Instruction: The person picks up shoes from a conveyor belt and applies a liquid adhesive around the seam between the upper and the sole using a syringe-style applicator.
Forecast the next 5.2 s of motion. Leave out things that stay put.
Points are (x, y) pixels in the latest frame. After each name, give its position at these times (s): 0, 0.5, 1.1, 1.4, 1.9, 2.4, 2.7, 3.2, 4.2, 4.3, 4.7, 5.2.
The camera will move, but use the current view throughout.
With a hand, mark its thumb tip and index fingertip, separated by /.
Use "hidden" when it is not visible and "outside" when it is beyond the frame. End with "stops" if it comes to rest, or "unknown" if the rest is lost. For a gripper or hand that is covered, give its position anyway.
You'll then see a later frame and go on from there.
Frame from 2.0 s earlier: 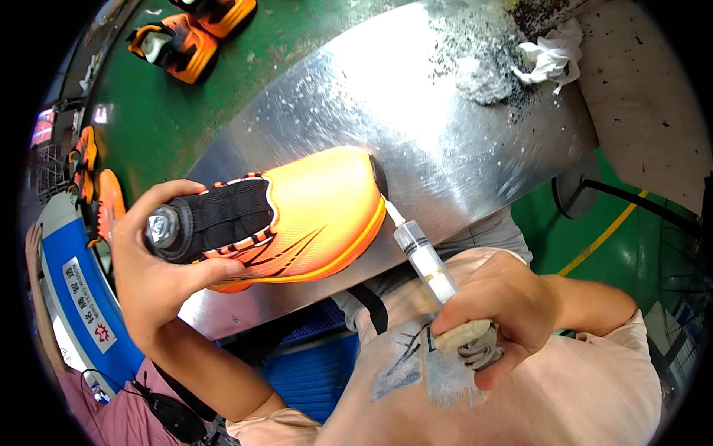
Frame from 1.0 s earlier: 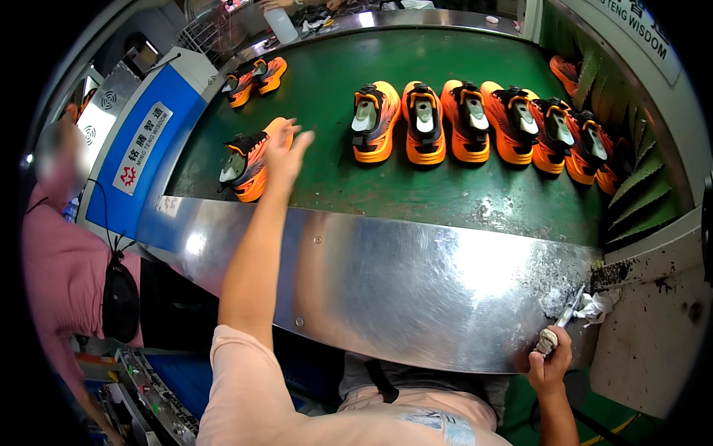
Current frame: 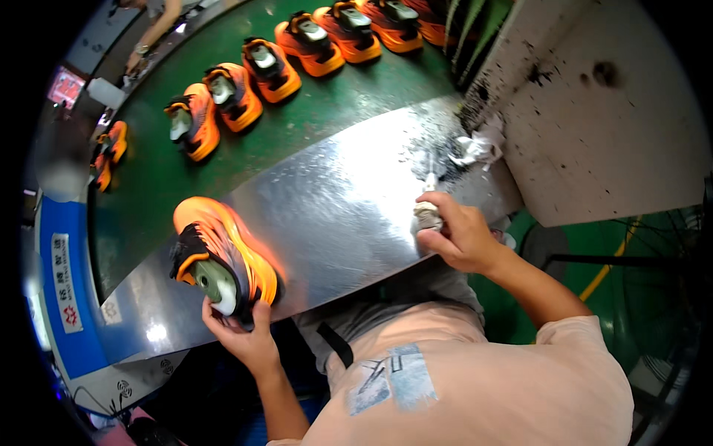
orange running shoe: (225, 256) (249, 253) (284, 285) (296, 274) (303, 272) (285, 282) (281, 288) (286, 295) (361, 251) (363, 253) (347, 275) (309, 289)
glue syringe with taped grip: (429, 201) (475, 159) (228, 240) (198, 258) (194, 274) (258, 271) (296, 275) (391, 288) (431, 238) (429, 240) (407, 280) (356, 212)
left hand: (247, 301)/(207, 289) (252, 282)/(241, 236) (316, 340)/(317, 330) (323, 347)/(322, 329) (328, 350)/(326, 330) (316, 345)/(318, 331) (316, 340)/(316, 330) (305, 336)/(304, 325) (324, 245)/(337, 185) (326, 239)/(333, 182) (317, 244)/(317, 209) (305, 299)/(304, 266)
right hand: (423, 235)/(425, 200) (508, 147)/(470, 155) (182, 163)/(198, 223) (160, 198)/(180, 251) (137, 238)/(190, 265) (237, 250)/(262, 266) (341, 240)/(301, 276) (478, 266)/(402, 290) (501, 241)/(422, 248) (500, 249)/(422, 249) (469, 318)/(397, 285) (393, 176)/(351, 201)

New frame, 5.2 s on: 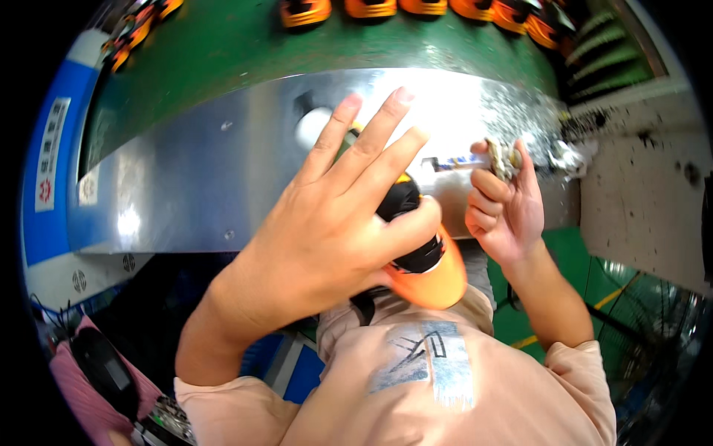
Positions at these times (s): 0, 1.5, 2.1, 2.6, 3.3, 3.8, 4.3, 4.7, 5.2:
orange running shoe: (407, 229) (372, 238) (397, 205) (400, 174) (399, 206) (399, 207) (390, 224) (387, 219) (378, 219)
glue syringe with taped grip: (470, 163) (525, 256) (531, 256) (497, 255) (533, 188) (549, 175) (561, 168) (556, 160) (522, 141)
left hand: (395, 240)/(428, 198) (309, 279)/(311, 280) (340, 244)/(329, 200) (340, 187)/(336, 107) (350, 254)/(334, 230) (353, 258)/(336, 239) (399, 268)/(420, 265) (414, 273)/(429, 271) (411, 275)/(427, 272)
right hand: (516, 146)/(481, 149) (617, 260)/(546, 260) (601, 307)/(525, 268) (522, 348)/(494, 275) (501, 280)/(529, 190) (544, 195)/(540, 173) (567, 183)/(553, 166) (574, 163)/(551, 153) (611, 92)/(542, 116)

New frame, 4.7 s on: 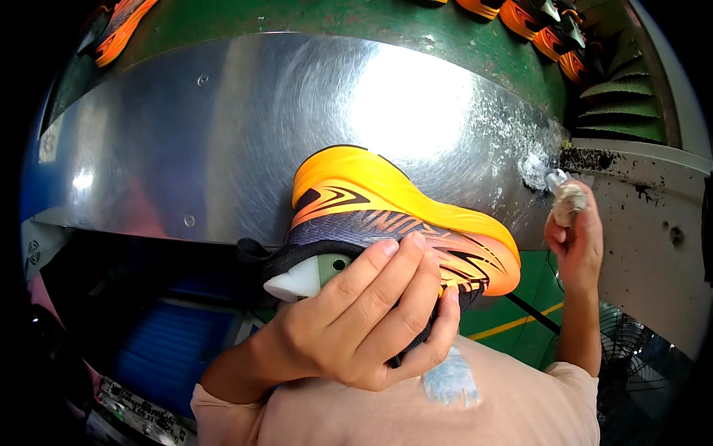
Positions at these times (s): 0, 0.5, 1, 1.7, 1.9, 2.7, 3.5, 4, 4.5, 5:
orange running shoe: (396, 229) (383, 225) (375, 227) (400, 222) (463, 93) outside stops
orange running shoe: (123, 29) (123, 29) (123, 29) (123, 29) (123, 29) (123, 29) (164, 8) (322, 124) (383, 123) (378, 120)
glue syringe with taped grip: (564, 192) (569, 184) (453, 167) (582, 109) (552, 200) (522, 211) (528, 192) (525, 196) (575, 221) (551, 218)
left hand: (421, 295)/(443, 298) (420, 299)/(440, 299) (432, 310)/(438, 303) (401, 279)/(434, 275) (344, 99)/(310, 6) outside (149, 36)/(144, 26) (357, 280)/(338, 208) (392, 137)/(394, 68) (379, 130)/(384, 57)
right hand: (583, 201)/(559, 182) (662, 176)/(604, 174) (586, 86)/(479, 143) (641, 131)/(589, 113) (559, 203)/(546, 191) (488, 245)/(510, 213) (503, 218)/(519, 189) (500, 213)/(515, 188) (580, 228)/(571, 208) (523, 247)/(540, 218)

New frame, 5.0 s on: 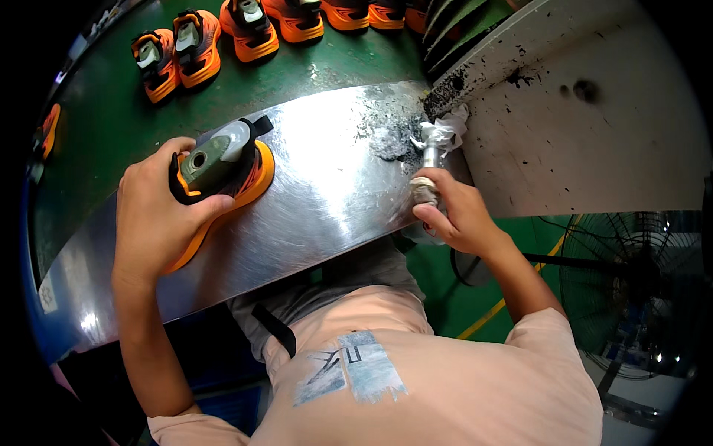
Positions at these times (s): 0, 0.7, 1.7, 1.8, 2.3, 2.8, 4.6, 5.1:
orange running shoe: (221, 190) (216, 262) (210, 261) (211, 261) (206, 267) (217, 276) (278, 239) (277, 253)
glue syringe with taped grip: (428, 173) (415, 182) (122, 238) (126, 242) (199, 241) (285, 265) (369, 228) (370, 198)
left hand: (210, 201)/(189, 155) (251, 315)/(251, 298) (274, 340)/(268, 320) (274, 339)/(268, 319) (261, 330)/(262, 316) (255, 325)/(253, 318) (276, 177)/(250, 168) (294, 249)/(287, 191)
right hand: (413, 215)/(418, 179) (447, 180)/(420, 180) (74, 173)/(112, 227) (73, 181)/(120, 230) (198, 202)/(207, 238) (364, 231)/(297, 262) (438, 256)/(354, 240) (405, 179)/(366, 187)

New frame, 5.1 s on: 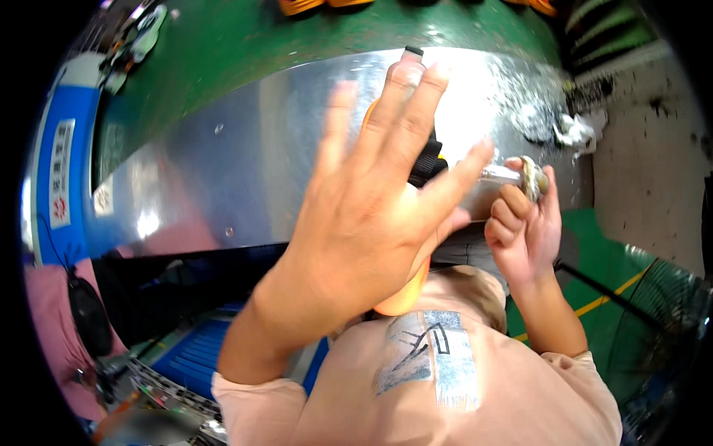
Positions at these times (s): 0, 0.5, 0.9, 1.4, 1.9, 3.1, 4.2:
orange running shoe: (407, 206) (286, 237) (303, 249) (316, 237) (323, 216) (302, 135) outside
glue syringe with taped grip: (510, 175) (278, 193) (395, 219) (492, 230) (502, 237) (527, 163) (568, 165)
left hand: (432, 208)/(445, 139) (289, 290)/(284, 288) (298, 298)/(294, 298) (307, 291)/(268, 281) (306, 270)/(257, 245) (255, 127)/(254, 85) (248, 68)/(233, 61)
right hand: (547, 167)/(512, 162) (284, 84)/(295, 189) (483, 164)/(422, 214) (613, 230)/(503, 233) (605, 271)/(497, 248) (570, 248)/(515, 177) (554, 186)/(566, 155)

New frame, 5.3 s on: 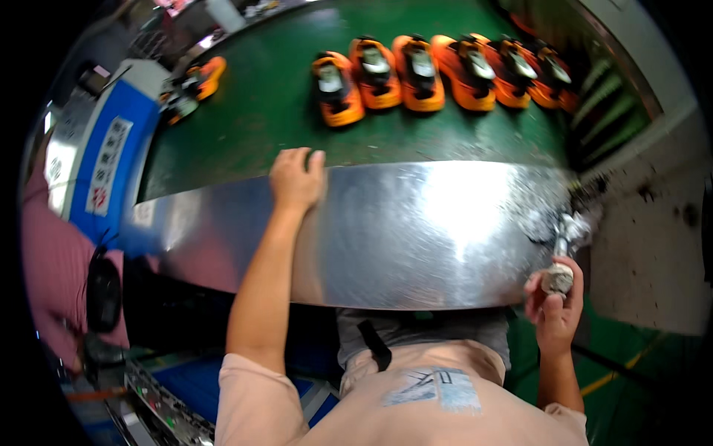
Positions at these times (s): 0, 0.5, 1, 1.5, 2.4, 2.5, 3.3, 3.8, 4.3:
glue syringe with taped grip: (560, 259) (521, 250) (534, 236) (531, 237) (533, 235) (533, 235) (534, 234) (528, 241) (524, 243)
right hand: (539, 289)/(542, 255) (501, 263)/(515, 236) (505, 259)/(524, 232) (505, 260)/(525, 233) (511, 254)/(523, 228) (513, 254)/(525, 229) (517, 248)/(530, 229) (510, 253)/(531, 232) (508, 251)/(514, 238)

